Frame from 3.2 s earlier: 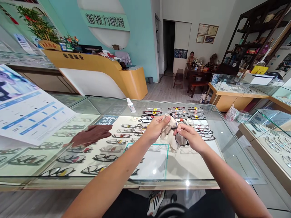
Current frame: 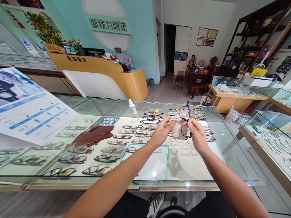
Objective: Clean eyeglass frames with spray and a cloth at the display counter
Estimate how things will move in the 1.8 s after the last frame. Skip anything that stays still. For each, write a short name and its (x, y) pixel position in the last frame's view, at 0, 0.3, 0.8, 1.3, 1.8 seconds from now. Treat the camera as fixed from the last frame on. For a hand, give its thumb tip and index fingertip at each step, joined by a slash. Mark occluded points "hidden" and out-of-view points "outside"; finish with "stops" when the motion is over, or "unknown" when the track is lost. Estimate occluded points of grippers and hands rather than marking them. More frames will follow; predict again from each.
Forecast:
black-framed eyeglasses: (185, 122) (183, 124) (187, 121) (181, 124) (185, 78)
beige cleaning cloth: (176, 129) (181, 131) (190, 130) (189, 133) (243, 89)
left hand: (176, 120)/(179, 120) (181, 128)/(184, 132) (174, 120)/(173, 119) (178, 124)/(175, 110) (175, 82)/(156, 53)
right hand: (188, 121)/(183, 128) (186, 123)/(182, 131) (189, 118)/(185, 126) (182, 123)/(182, 132) (289, 47)/(249, 91)

